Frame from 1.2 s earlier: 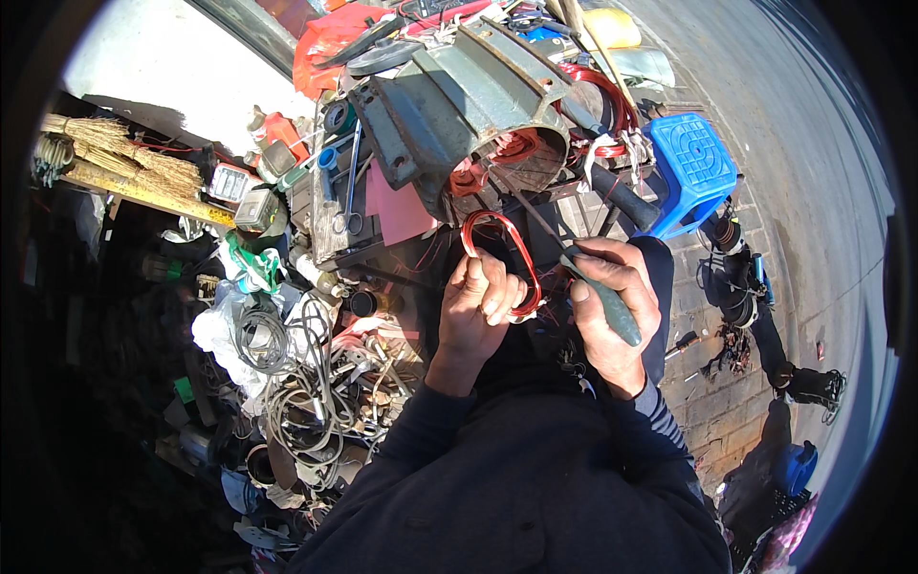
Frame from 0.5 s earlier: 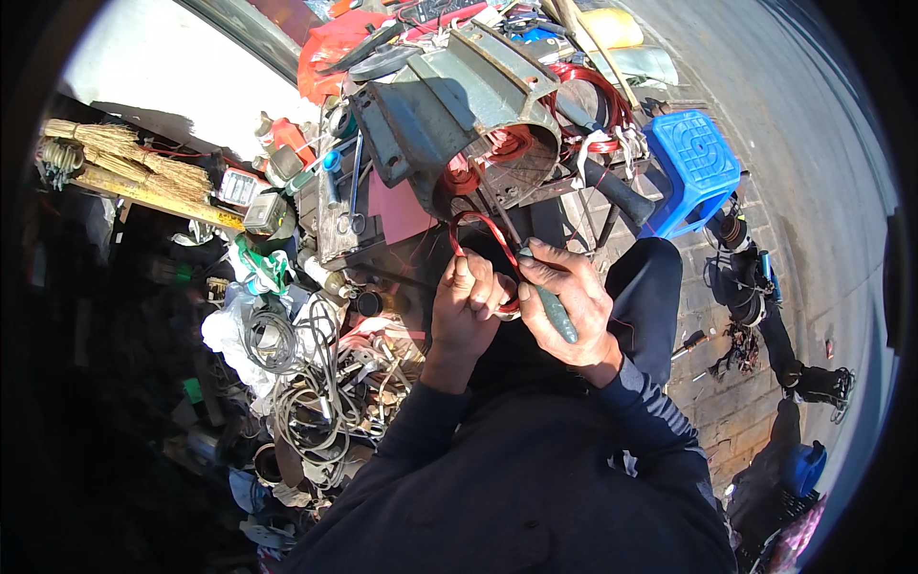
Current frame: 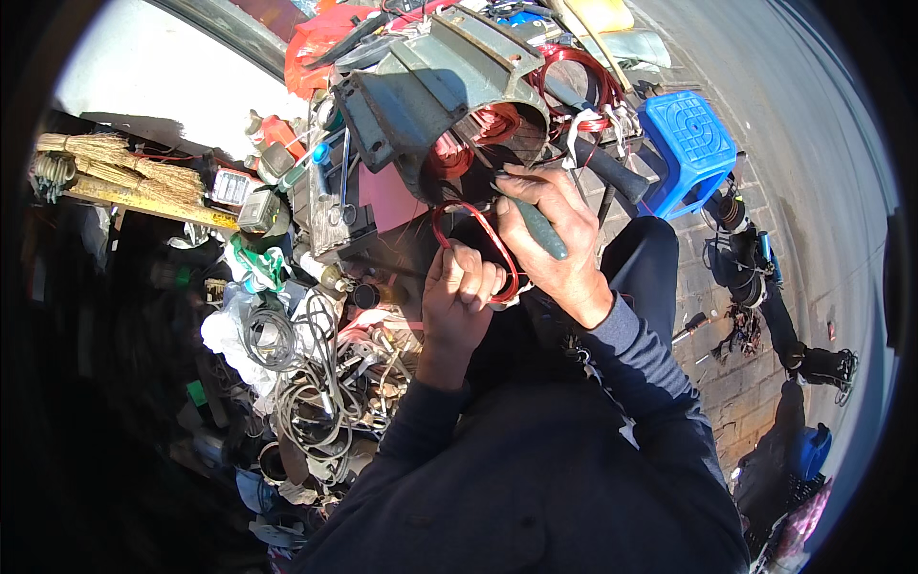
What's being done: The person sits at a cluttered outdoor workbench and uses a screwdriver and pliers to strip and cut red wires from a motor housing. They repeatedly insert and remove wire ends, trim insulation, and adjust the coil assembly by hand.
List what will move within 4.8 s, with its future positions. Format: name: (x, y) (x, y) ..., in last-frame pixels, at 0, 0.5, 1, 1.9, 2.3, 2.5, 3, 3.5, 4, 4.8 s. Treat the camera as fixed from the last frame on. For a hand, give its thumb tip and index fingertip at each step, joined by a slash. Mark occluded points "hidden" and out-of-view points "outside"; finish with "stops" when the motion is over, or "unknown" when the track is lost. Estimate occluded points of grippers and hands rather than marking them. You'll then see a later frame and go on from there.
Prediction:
red wire coil loop: (476, 251) (482, 250) (491, 248) (489, 251) (484, 257) (492, 257) (486, 258) (490, 253) (492, 248) (491, 232)
green-handled screwdriver: (505, 189) (510, 180) (559, 224) (529, 217) (535, 212) (521, 197) (482, 182) (537, 216) (695, 253) (526, 16)
left hand: (451, 249)/(466, 270) (448, 250)/(469, 270) (460, 249)/(483, 272) (458, 254)/(482, 276) (455, 257)/(477, 277) (461, 256)/(483, 277) (454, 258)/(478, 278) (458, 254)/(480, 276) (458, 248)/(482, 271) (473, 237)/(476, 255)
right hand: (505, 213)/(505, 209) (515, 201)/(510, 175) (584, 255)/(564, 241) (558, 263)/(532, 239) (560, 249)/(540, 231) (536, 233)/(523, 214) (499, 212)/(490, 192) (550, 250)/(543, 235) (719, 300)/(724, 271) (525, 26)/(527, 26)

